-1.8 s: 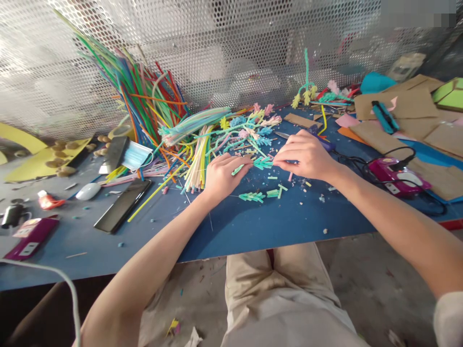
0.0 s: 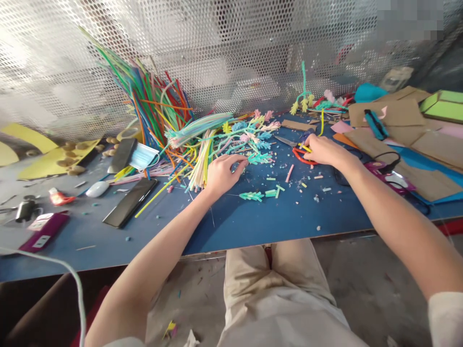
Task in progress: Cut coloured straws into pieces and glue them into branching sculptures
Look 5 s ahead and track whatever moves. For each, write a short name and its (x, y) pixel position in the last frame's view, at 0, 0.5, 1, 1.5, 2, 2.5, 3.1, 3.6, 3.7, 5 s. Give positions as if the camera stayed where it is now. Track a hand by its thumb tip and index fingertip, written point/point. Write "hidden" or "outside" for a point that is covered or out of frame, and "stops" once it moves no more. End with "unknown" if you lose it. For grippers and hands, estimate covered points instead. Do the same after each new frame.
teal branching straw sprig: (259, 158) (250, 150) (237, 142) (235, 139) (238, 140) (239, 142) (244, 143) (255, 154) (257, 156) (261, 161)
scissors with red and yellow handles: (299, 150) (298, 140) (290, 146) (279, 151) (278, 153) (281, 155) (290, 142) (321, 159) stops
left hand: (246, 162)/(246, 161) (239, 157)/(240, 155) (229, 150)/(229, 147) (225, 148)/(225, 143) (228, 151)/(229, 144) (228, 150)/(229, 145) (232, 152)/(233, 148) (243, 159)/(244, 158) (245, 161)/(247, 160) (249, 165)/(253, 162)
right hand: (307, 156)/(308, 146) (289, 147)/(304, 150) (280, 158)/(298, 149) (271, 163)/(289, 155) (269, 164)/(289, 156) (278, 160)/(295, 160) (287, 147)/(301, 150) (286, 152)/(285, 148) (278, 158)/(275, 151) (274, 159)/(274, 162)

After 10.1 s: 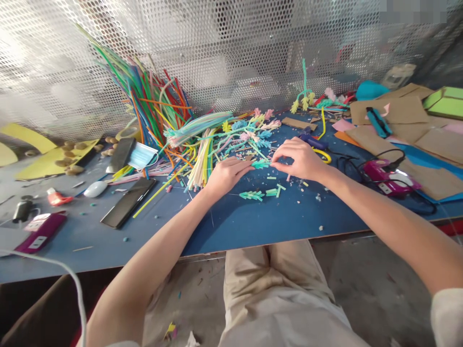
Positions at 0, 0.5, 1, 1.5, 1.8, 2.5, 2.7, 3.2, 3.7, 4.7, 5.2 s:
blue hot glue gun: (315, 143) (315, 143) (315, 143) (315, 143) (315, 143) (315, 143) (315, 143) (315, 143) (315, 143) (315, 117) (302, 142)
right hand: (273, 163)/(276, 165) (268, 164)/(265, 163) (263, 166)/(264, 168) (268, 163)/(269, 159) (269, 163)/(269, 158) (268, 162)/(267, 163) (268, 162)/(268, 164) (272, 159)/(272, 158) (297, 140)/(294, 136) (306, 126)/(309, 122) (296, 157)/(299, 160)

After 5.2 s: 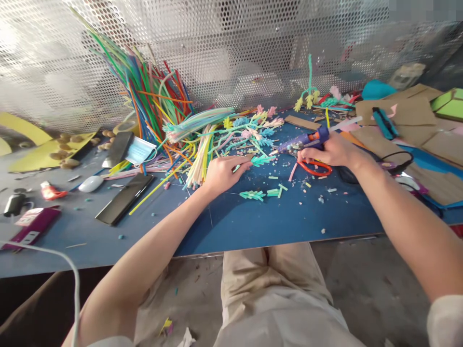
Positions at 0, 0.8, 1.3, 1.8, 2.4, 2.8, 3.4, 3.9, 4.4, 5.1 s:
teal branching straw sprig: (261, 160) (262, 161) (258, 155) (256, 151) (256, 153) (259, 157) (263, 164) (263, 166) (264, 166) (263, 162)
blue hot glue gun: (310, 141) (308, 143) (307, 143) (321, 152) stops
left hand: (250, 164)/(250, 164) (251, 165)/(251, 164) (248, 160)/(248, 159) (244, 156)/(246, 157) (246, 158)/(247, 157) (248, 160)/(249, 159) (252, 166)/(252, 167) stops
right hand: (300, 157)/(303, 161) (295, 159)/(304, 163) (297, 156)/(305, 156) (296, 153)/(293, 154) (288, 170)/(289, 171) (285, 158)/(284, 158) (279, 161)/(278, 163) (277, 163)/(276, 166) (277, 165)/(276, 167) (279, 163)/(278, 163)

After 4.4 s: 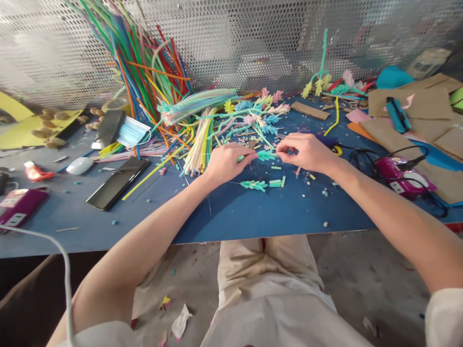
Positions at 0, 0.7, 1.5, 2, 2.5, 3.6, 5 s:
teal branching straw sprig: (267, 155) (266, 151) (267, 147) (265, 149) (266, 148) (258, 139) (239, 118)
scissors with red and yellow handles: (291, 150) (291, 150) (291, 150) (291, 150) (291, 150) (291, 150) (308, 139)
left hand: (255, 155)/(255, 157) (253, 153)/(253, 153) (254, 151)/(254, 150) (256, 153)/(255, 152) (255, 152)/(255, 151) (246, 143)/(246, 139) (229, 130)/(229, 128)
right hand: (281, 154)/(280, 157) (283, 153)/(282, 153) (284, 149)/(277, 144) (280, 151)/(278, 152) (280, 149)/(281, 152) (326, 141)/(320, 119) (309, 147)/(314, 136)

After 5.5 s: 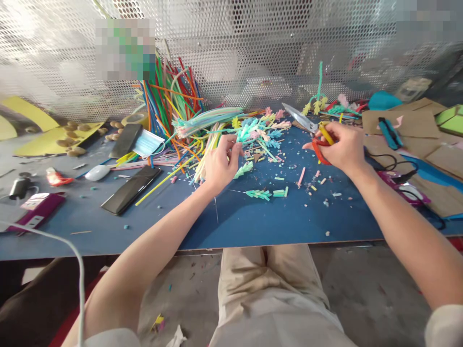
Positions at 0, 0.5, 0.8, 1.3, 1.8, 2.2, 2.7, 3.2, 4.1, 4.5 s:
teal branching straw sprig: (247, 133) (255, 140) (257, 142) (257, 143) (257, 142) (258, 141) (256, 141) (266, 148) (263, 150) (259, 153)
scissors with red and yellow handles: (305, 152) (301, 150) (300, 149) (300, 148) (301, 149) (301, 149) (305, 144) (307, 135) (299, 154) (294, 153)
left hand: (238, 145)/(238, 143) (245, 152)/(244, 148) (247, 153)/(247, 151) (248, 153)/(247, 151) (249, 153)/(247, 151) (248, 153)/(247, 150) (246, 152)/(245, 148) (250, 156)/(251, 152) (250, 153)/(251, 153) (248, 154)/(248, 157)

